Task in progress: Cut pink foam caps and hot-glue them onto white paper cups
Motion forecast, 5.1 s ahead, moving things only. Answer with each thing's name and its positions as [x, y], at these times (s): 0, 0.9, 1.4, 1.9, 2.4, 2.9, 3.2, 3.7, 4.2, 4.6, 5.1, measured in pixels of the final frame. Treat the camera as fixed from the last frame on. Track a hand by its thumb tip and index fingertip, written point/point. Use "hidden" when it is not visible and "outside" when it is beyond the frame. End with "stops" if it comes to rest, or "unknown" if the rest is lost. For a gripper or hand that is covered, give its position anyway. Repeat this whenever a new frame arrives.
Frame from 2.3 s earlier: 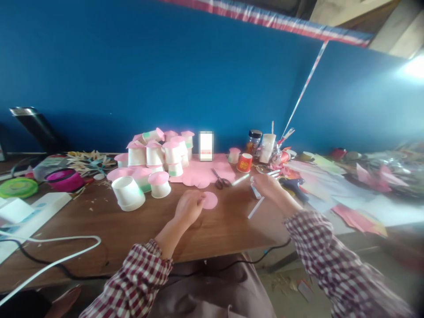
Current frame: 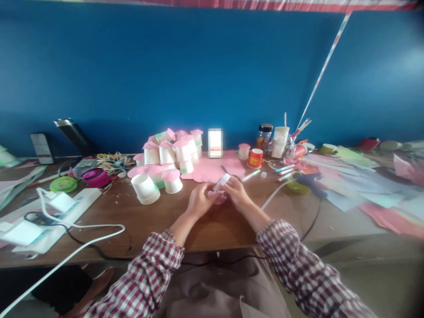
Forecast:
white glue stick: [221, 183] [226, 183] [224, 184] [218, 190] [216, 191] [216, 192] [215, 193] [217, 192] [220, 188] [221, 188] [216, 192]
left hand: [221, 193]/[216, 186] [209, 195]/[215, 193] [210, 197]/[213, 199] stops
right hand: [221, 184]/[223, 183] [229, 178]/[226, 173] [220, 185]/[222, 191] [216, 194]/[219, 193] [214, 195]/[217, 193] [214, 194]/[218, 195] [214, 196]/[216, 195] [216, 194]/[218, 195] [218, 190]/[219, 192] [219, 191]/[222, 194] [214, 197]/[217, 196]

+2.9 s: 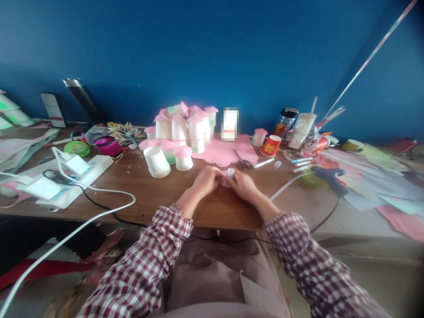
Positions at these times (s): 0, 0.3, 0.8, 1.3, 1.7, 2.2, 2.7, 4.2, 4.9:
white glue stick: [230, 173] [230, 174] [232, 173] [237, 170] [237, 170] [231, 174] [234, 174] [297, 176] [297, 176]
pink foam circle: [225, 179] [225, 179] [225, 179] [227, 179] [227, 179] [225, 179] [226, 179] [224, 175] [229, 171]
left hand: [222, 178]/[225, 180] [222, 178]/[225, 180] [221, 178]/[224, 181] [221, 179]/[224, 181] [221, 179]/[224, 182] [221, 179]/[225, 181] [222, 179]/[224, 182] [220, 176]/[219, 168] [225, 165]/[224, 173]
right hand: [226, 176]/[229, 178] [225, 177]/[227, 177] [228, 176]/[229, 177] [231, 172]/[232, 175] [232, 173]/[234, 176] [226, 179]/[228, 178] [230, 175]/[233, 179] [231, 175]/[232, 175] [233, 170]/[233, 167]

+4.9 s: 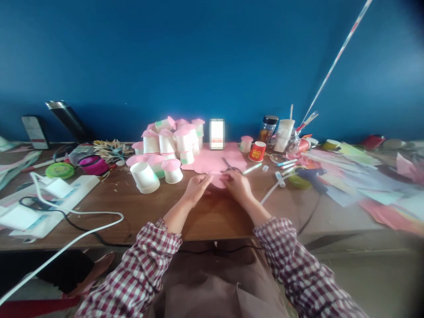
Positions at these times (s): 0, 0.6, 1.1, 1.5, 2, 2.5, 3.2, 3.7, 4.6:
left hand: [213, 175]/[213, 183] [213, 181]/[211, 182] [217, 178]/[212, 177] [215, 178]/[214, 181] [218, 181]/[217, 179] stops

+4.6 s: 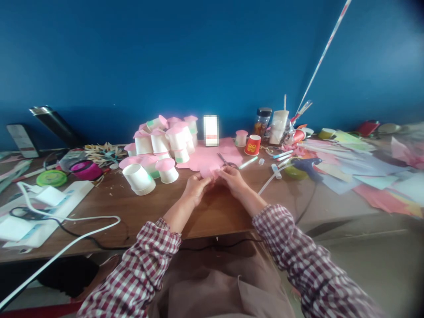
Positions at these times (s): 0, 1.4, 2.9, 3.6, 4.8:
pink foam circle: [210, 171] [207, 171] [205, 170] hidden [228, 149]
left hand: [215, 176]/[212, 175] [216, 178]/[208, 172] [214, 175]/[206, 166] [209, 171]/[203, 168] [201, 176]/[202, 170]
right hand: [217, 169]/[222, 173] [214, 172]/[216, 177] [213, 175]/[216, 179] [233, 153]/[236, 154] [214, 180]/[203, 171]

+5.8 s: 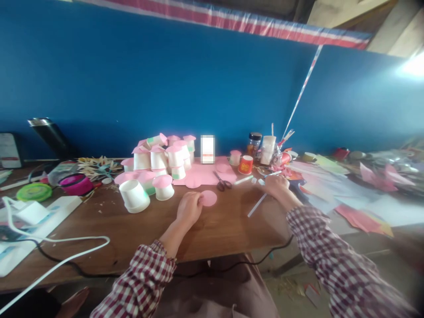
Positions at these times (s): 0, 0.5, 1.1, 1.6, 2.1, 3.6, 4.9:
white glue stick: [261, 182] [231, 181] [215, 190] [215, 196] [216, 195] [209, 195] [212, 196]
left hand: [201, 199]/[203, 197] [200, 199]/[203, 200] [201, 200]/[203, 203] [201, 199]/[203, 199] [201, 200]/[203, 202] [202, 203]/[206, 206] unknown
right hand: [261, 185]/[268, 182] [233, 182]/[229, 182] [219, 190]/[215, 190] [217, 200]/[212, 196] [222, 195]/[218, 193] [208, 199]/[211, 199] [211, 198]/[214, 200]

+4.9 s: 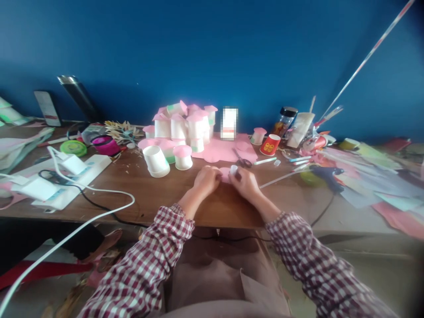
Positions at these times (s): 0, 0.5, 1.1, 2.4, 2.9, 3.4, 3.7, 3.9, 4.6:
white glue stick: [233, 170] [232, 171] [236, 168] [261, 159] [271, 160] [282, 162] stops
pink foam circle: hidden [224, 175] [226, 175] [225, 174] [222, 172] [226, 168] [230, 166] stops
right hand: [230, 174]/[232, 176] [228, 175]/[229, 175] [233, 170]/[233, 172] [255, 161]/[257, 157] [269, 163]/[272, 163] [230, 166]/[231, 170] [235, 164]/[237, 170] [235, 165]/[236, 170] [232, 169]/[233, 170]

